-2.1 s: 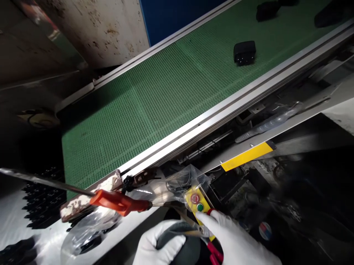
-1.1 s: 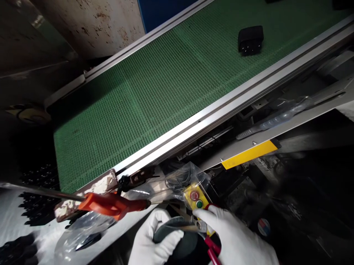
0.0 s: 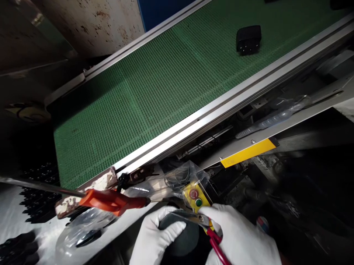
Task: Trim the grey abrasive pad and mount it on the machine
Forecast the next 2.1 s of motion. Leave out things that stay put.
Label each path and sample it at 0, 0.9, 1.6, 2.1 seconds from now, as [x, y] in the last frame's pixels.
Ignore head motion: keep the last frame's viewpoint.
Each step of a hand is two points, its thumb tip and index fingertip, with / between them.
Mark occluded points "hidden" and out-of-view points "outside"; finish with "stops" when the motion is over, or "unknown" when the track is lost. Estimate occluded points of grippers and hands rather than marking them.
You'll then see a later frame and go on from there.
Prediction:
left hand: [185, 221]/[181, 215] [187, 219]/[184, 215] [191, 220]/[189, 217] [195, 224]/[192, 224]
right hand: [223, 257]/[200, 210] outside/[202, 210] outside/[203, 210] outside/[205, 215]

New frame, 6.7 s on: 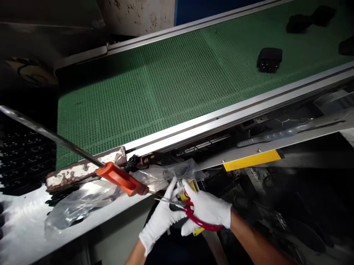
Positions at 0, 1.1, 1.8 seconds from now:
left hand: [190, 212]/[173, 177] [186, 207]/[185, 188] [187, 207]/[184, 184]

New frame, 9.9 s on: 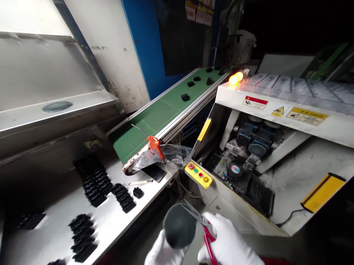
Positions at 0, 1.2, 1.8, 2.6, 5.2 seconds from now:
grey round abrasive pad: [179, 226] hidden [181, 164] [179, 166] [177, 161]
red-handled scissors: [206, 228] [195, 165] [194, 160] [190, 160] [190, 159]
right hand: [203, 261]/[204, 227] [197, 173]/[198, 168] [193, 166]/[194, 160] [189, 166]/[192, 162] [187, 166]/[192, 161]

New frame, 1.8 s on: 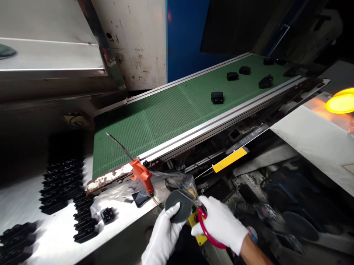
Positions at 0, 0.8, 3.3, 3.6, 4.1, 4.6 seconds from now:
grey round abrasive pad: [179, 206] [174, 208] [174, 205] [171, 206] [172, 209] [172, 212]
red-handled scissors: [200, 212] [195, 207] [195, 206] [192, 207] stops
left hand: [181, 205]/[178, 197] [176, 207]/[173, 196] [166, 205]/[168, 195] [174, 205]/[171, 197] [176, 207]/[173, 199] [173, 211]/[173, 203]
right hand: [196, 228]/[200, 209] [190, 223]/[195, 211] [187, 219]/[197, 211] [186, 219]/[194, 212] [185, 220]/[192, 207] [184, 226]/[189, 200]

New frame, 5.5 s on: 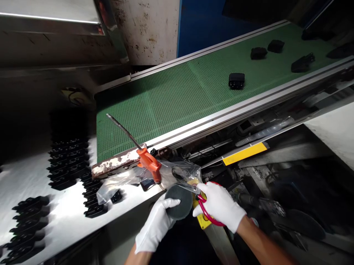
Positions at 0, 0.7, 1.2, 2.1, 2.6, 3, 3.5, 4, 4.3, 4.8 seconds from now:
grey round abrasive pad: [179, 202] [178, 202] [178, 194] [179, 198] [179, 201] [179, 206] [180, 210] [179, 207] [177, 204] [176, 207]
left hand: [180, 202]/[183, 197] [180, 198]/[180, 194] [181, 196]/[176, 184] [181, 199]/[182, 192] [181, 199]/[182, 189] [176, 193]/[177, 188] [175, 197]/[179, 192] [179, 203]/[180, 195] [176, 196]/[176, 188] [177, 198]/[179, 192]
right hand: [191, 209]/[200, 197] [194, 212]/[201, 198] [192, 205]/[200, 198] [190, 211]/[197, 188] [191, 212]/[198, 192] [193, 217]/[198, 193] [196, 214]/[205, 202] [196, 227]/[195, 190] [188, 218]/[195, 191] [190, 223]/[196, 193]

